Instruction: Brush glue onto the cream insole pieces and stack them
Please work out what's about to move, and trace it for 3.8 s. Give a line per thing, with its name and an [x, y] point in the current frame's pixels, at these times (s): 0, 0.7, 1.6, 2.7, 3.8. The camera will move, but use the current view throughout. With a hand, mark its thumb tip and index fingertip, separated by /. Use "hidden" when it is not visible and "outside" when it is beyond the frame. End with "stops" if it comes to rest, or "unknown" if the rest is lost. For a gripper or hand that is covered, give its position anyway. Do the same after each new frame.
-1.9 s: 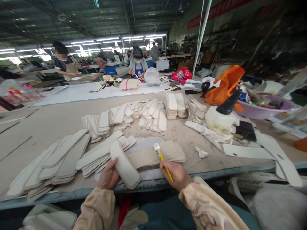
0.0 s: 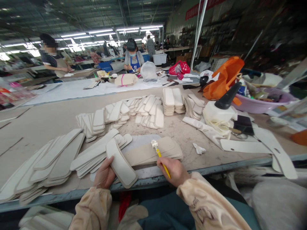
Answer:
yellow glue brush: [161, 159] [178, 155] [167, 159] [178, 153] [177, 159]
cream insole piece with white pad: [121, 164] [122, 164] [120, 168] [160, 191] [159, 200]
left hand: [114, 158]/[114, 149] [116, 157]/[116, 150] [117, 168]/[118, 158] [160, 222]/[167, 201] [158, 209]/[165, 199]
right hand: [160, 165]/[159, 167] [173, 157]/[173, 159] [162, 165]/[165, 164] [166, 158]/[175, 157] [165, 166]/[175, 162]

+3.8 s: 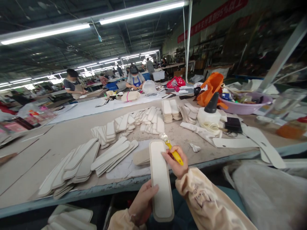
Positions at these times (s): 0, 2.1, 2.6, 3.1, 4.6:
yellow glue brush: [172, 150] hidden hidden [180, 151] [202, 146]
cream insole piece with white pad: [161, 181] outside outside hidden hidden
left hand: [160, 184]/[165, 181] outside outside [112, 202]/[112, 190] [137, 163]/[137, 157]

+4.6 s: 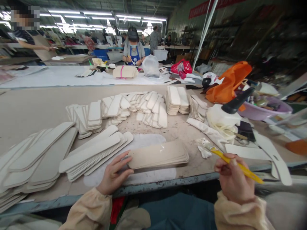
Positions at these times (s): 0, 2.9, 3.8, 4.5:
yellow glue brush: [230, 162] [241, 136] stops
small white wiping rag: [204, 152] [208, 152] [156, 151] [154, 150]
left hand: [131, 168]/[132, 159] [130, 163]/[130, 155] stops
right hand: [231, 161]/[227, 157] [207, 157]/[203, 149] [166, 156]/[160, 149] [165, 153]/[162, 152]

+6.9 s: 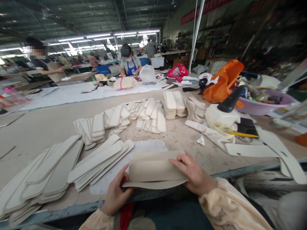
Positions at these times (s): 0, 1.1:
plain beige insole piece: [154, 184] [150, 191]
left hand: [132, 184]/[128, 165] [126, 194]/[126, 197]
right hand: [186, 178]/[170, 161] [179, 205]/[168, 172]

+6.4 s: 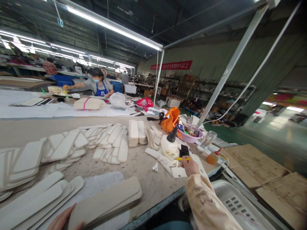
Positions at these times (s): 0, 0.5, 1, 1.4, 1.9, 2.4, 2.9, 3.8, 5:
yellow glue brush: [182, 159] [183, 156] [183, 159] [184, 165] [104, 205] [108, 200] [145, 182] [122, 200] [99, 214]
right hand: [183, 157]/[182, 158] [183, 153]/[182, 155] [184, 157]/[183, 159] [190, 165]/[190, 165] [107, 202]/[110, 200] [108, 198]/[112, 197] [144, 180]/[148, 179] [124, 196]/[127, 195] [103, 209]/[106, 207]

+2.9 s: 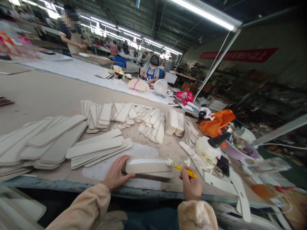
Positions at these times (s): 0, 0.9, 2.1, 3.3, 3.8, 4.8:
yellow glue brush: [182, 169] [163, 171] [148, 171] [176, 170] [167, 173] [186, 175]
right hand: [184, 167]/[184, 168] [167, 169]/[166, 170] [152, 170]/[151, 169] [178, 169]/[178, 169] [171, 173]/[170, 172] [189, 175]/[188, 174]

